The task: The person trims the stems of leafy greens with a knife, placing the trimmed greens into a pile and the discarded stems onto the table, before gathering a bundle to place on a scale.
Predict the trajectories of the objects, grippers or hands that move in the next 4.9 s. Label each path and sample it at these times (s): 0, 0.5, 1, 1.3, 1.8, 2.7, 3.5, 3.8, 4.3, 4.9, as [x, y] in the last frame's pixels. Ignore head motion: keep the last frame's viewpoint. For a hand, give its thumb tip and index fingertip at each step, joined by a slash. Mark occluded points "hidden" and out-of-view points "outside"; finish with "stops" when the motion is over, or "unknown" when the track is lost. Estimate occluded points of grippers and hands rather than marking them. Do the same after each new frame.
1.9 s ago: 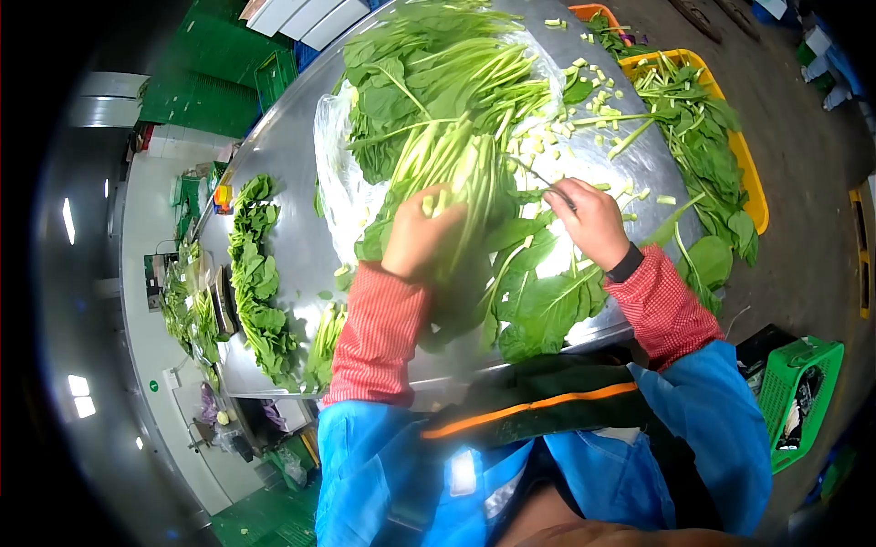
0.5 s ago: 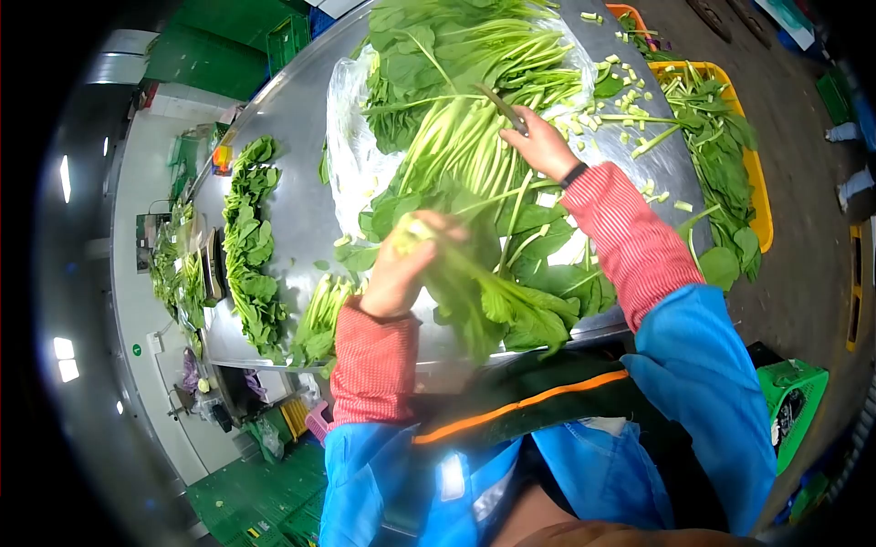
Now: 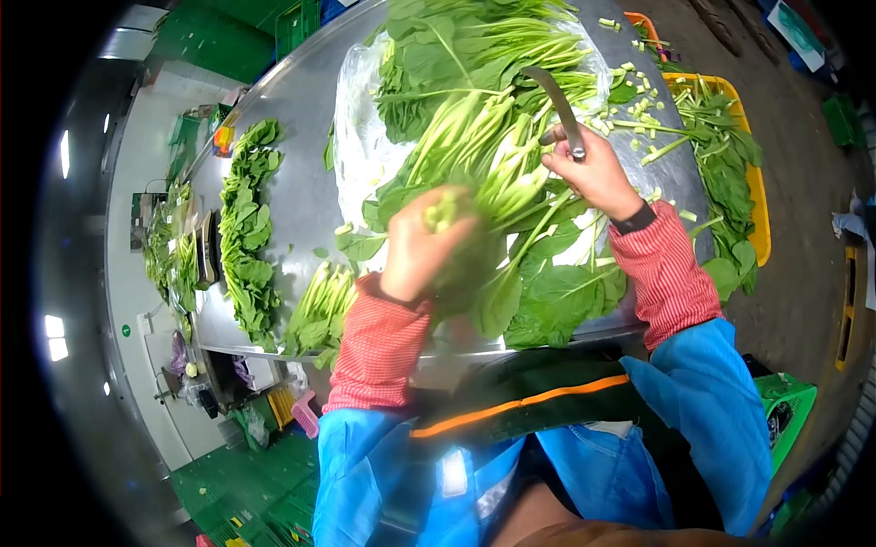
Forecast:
curved knife: [561, 107] [631, 126] [615, 199] [576, 186] [557, 154] [535, 158] [557, 142] [516, 115] [584, 130] [620, 182]
bunch of trimmed leafy greens: [458, 253] [557, 245] [557, 249] [552, 244] [334, 287] [349, 309] stops
bunch of leafy green stalks: hidden hidden hidden hidden [488, 227] [464, 195] [524, 269] [483, 265] [515, 219] [524, 220]
left hand: [466, 217]/[461, 192] [565, 217]/[560, 184] [559, 205]/[550, 190] [545, 190]/[543, 169] [308, 224]/[300, 206] [502, 252]/[503, 224] [522, 219]/[536, 218] [488, 219]/[489, 221] [534, 182]/[519, 157] [545, 170]/[532, 149]
right hand: [545, 158]/[550, 140] [607, 175]/[601, 171] [623, 205]/[626, 198] [574, 215]/[581, 195] [573, 176]/[578, 158] [536, 207]/[544, 207] [562, 167]/[572, 172] [510, 141]/[530, 140] [570, 168]/[567, 160] [618, 212]/[619, 211]

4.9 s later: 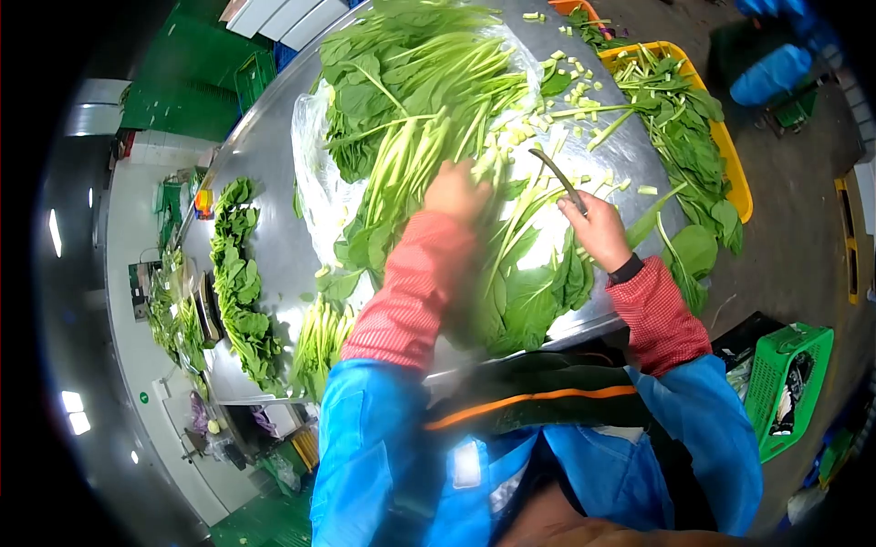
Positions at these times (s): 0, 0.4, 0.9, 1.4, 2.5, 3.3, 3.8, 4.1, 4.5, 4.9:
curved knife: [558, 175] [503, 181] [496, 163] [517, 144] [543, 268] [566, 201] [522, 178] [496, 172] [458, 209] [461, 162]
bunch of leafy green stalks: [476, 232] [473, 252] [481, 264] [428, 258] [303, 346] [303, 346] [303, 346] [303, 346] hidden hidden
bunch of trimmed leafy greens: hidden hidden hidden hidden hidden hidden [483, 275] [490, 271] [463, 282] [413, 279]
heap of loose leaves and stems: [537, 287] [537, 287] [537, 287] [537, 287] [594, 253] [597, 247] [585, 261] stops
left hand: [485, 180]/[470, 163] [473, 206]/[474, 186] [477, 211]/[469, 196] [432, 212]/[411, 178] [366, 226]/[355, 212] [465, 168]/[461, 154] [469, 229]/[473, 204] [463, 232]/[436, 196] [461, 256]/[456, 229] [403, 260]/[407, 248]
right hand: [561, 205]/[565, 204] [537, 181]/[533, 174] [494, 213]/[498, 187] [514, 207]/[511, 195] [553, 273]/[571, 261] [577, 209]/[583, 204] [530, 203]/[534, 201] [489, 221]/[496, 217] [474, 252]/[476, 246] [473, 204]/[475, 190]

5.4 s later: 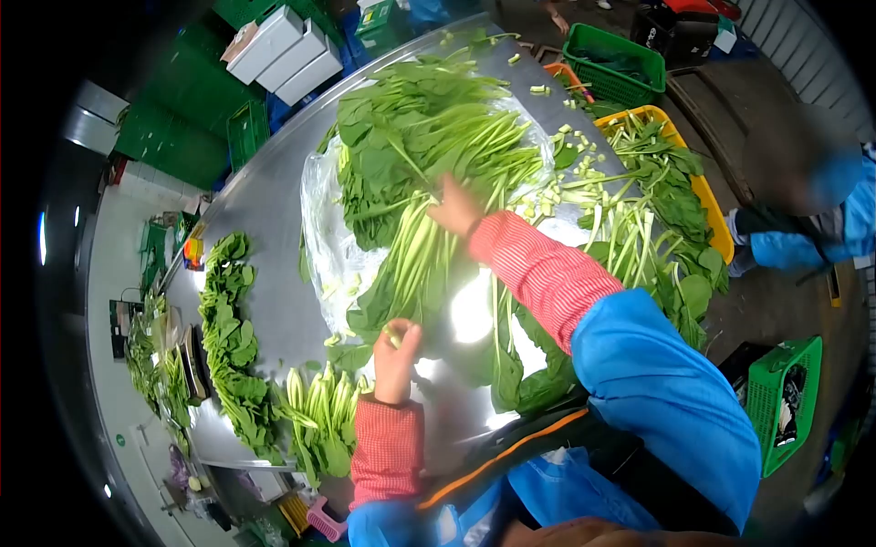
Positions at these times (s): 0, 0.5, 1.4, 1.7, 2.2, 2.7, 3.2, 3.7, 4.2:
curved knife: [497, 238] [496, 242] [532, 261] [540, 239] [492, 256] [469, 213] [467, 209] [518, 266] [518, 255]
bunch of trimmed leafy greens: [418, 349] [502, 327] [506, 335] [508, 344] [494, 349] [445, 369] [429, 341] [503, 345] [493, 350]
left hand: [413, 325]/[411, 330] [497, 304]/[484, 276] [501, 298]/[497, 286] [502, 306]/[502, 288] [503, 316]/[475, 270] [431, 330]/[432, 324] [436, 310]/[423, 289] [513, 304]/[507, 287] [506, 309]/[495, 304]
right hand: [431, 207]/[443, 181] [506, 272]/[496, 241] [545, 268]/[543, 263] [552, 266]/[550, 256] [501, 299]/[499, 283] [470, 237]/[492, 231] [475, 247]/[479, 234] [541, 269]/[542, 261] [523, 304]/[525, 296]

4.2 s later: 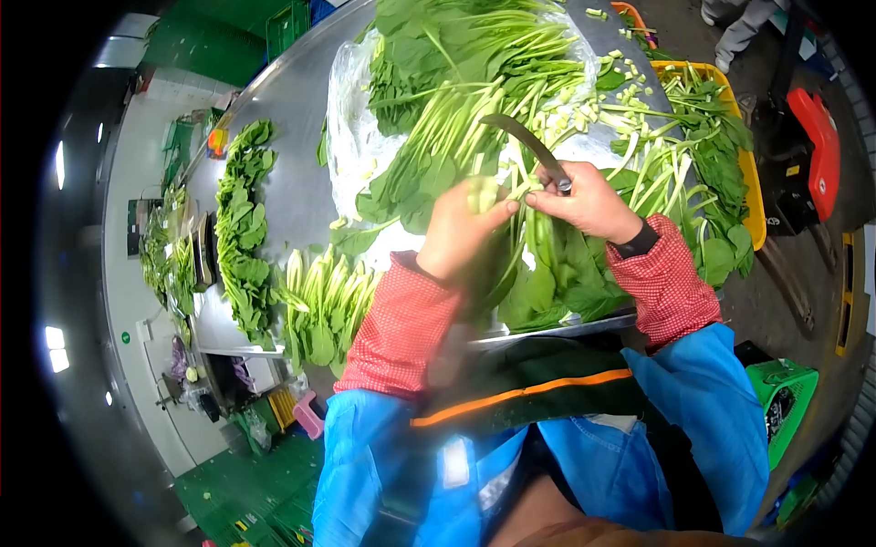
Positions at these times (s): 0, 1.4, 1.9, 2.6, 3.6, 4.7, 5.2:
curved knife: [534, 146] [485, 96] [482, 109] [548, 129] [536, 133] [481, 114] [467, 113]
bunch of trimmed leafy greens: [490, 246] [345, 291] [338, 306] [338, 306] [338, 306] [338, 306] hidden
thick leafy green stalk: hidden [482, 158] [479, 166] [528, 230] [506, 261] [344, 307] [344, 307]
left hand: [511, 202]/[501, 195] [324, 254]/[314, 243] [466, 149]/[456, 120] [529, 185]/[527, 172] [504, 223]/[519, 209] [553, 287]/[560, 275] [457, 181]/[447, 157]
right hand: [530, 199]/[534, 192] [480, 120]/[498, 119] [483, 150]/[487, 126] [541, 171]/[540, 154] [522, 175]/[530, 189] [483, 136]/[499, 115] [469, 151]/[470, 136]

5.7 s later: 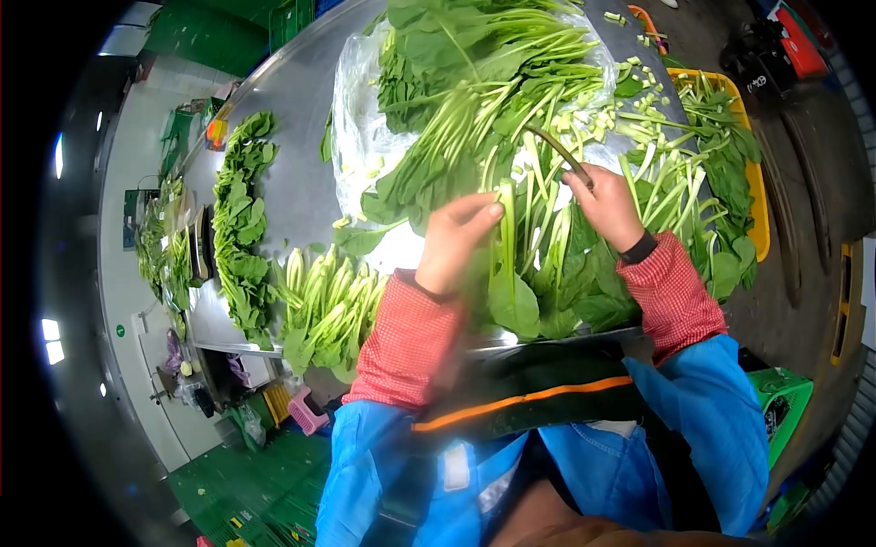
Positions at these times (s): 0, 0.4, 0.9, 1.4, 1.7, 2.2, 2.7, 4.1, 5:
curved knife: [561, 150] [543, 146] [510, 196] hidden hidden hidden hidden [586, 189] [558, 152]
bunch of slender leafy greens: [506, 260] [483, 267] [447, 279] [429, 275] [470, 268] [458, 279] [417, 294] [565, 259] [554, 274]
heap of loose leaves and stems: [578, 273] [578, 273] [578, 273] [600, 258] [666, 218] [729, 179] stops
bundle of long untrimmed greens: [438, 150] [438, 150] [438, 150] [438, 150] [438, 150] [438, 150] [440, 163] [509, 149] [509, 149]
left hand: [498, 208]/[500, 198] [470, 222]/[466, 210] [452, 240]/[449, 234] [408, 232]/[414, 222] [450, 221]/[457, 216] [430, 230]/[442, 227] [394, 237]/[414, 241] [572, 214]/[568, 200] [499, 207]/[515, 198]
right hand: [567, 178]/[575, 180] [543, 185]/[554, 181] [506, 201]/[515, 195] [519, 286]/[538, 270] [639, 250]/[651, 240] [622, 125]/[624, 99] [426, 175]/[427, 149] [618, 198]/[626, 195] [538, 159]/[548, 156]

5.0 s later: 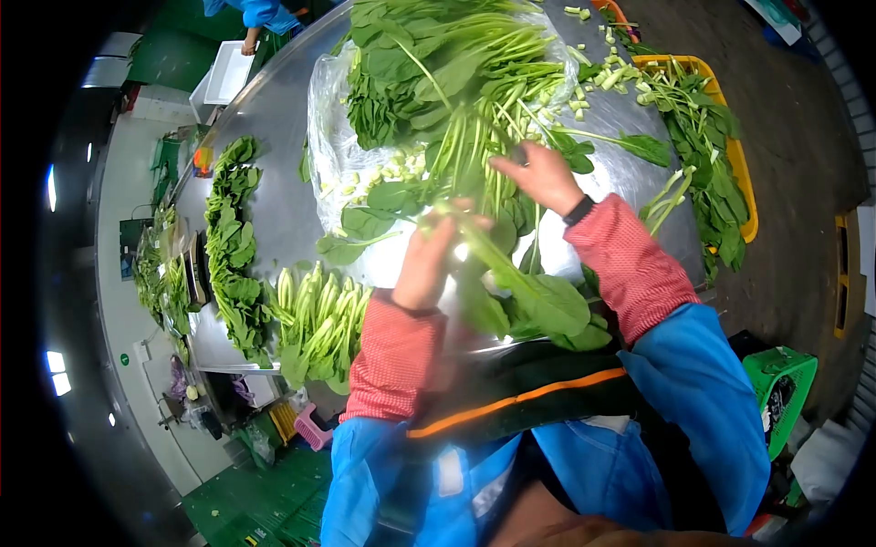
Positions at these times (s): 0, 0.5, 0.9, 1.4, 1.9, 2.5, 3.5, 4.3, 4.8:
curved knife: [515, 153] [506, 169] [530, 191] [530, 167] [521, 175] [517, 160] [576, 146] [495, 166] [524, 212]
bunch of slender leafy greens: [513, 273] [475, 241] [511, 262] [490, 249] [488, 258] [485, 259] [439, 287] [440, 290] [481, 247]
left hand: [451, 214]/[470, 203] [480, 200]/[471, 186] [507, 208]/[501, 197] [503, 215]/[488, 200] [499, 227]/[488, 204] [504, 229]/[497, 193] [452, 250]/[427, 208] [453, 251]/[445, 242] [497, 200]/[485, 177]
right hand: [494, 162]/[506, 158] [508, 213]/[518, 205] [553, 200]/[566, 198] [537, 206]/[537, 201] [523, 219]/[524, 204] [512, 211]/[522, 204] [555, 192]/[562, 192] [503, 185]/[520, 183] [534, 241]/[534, 231]

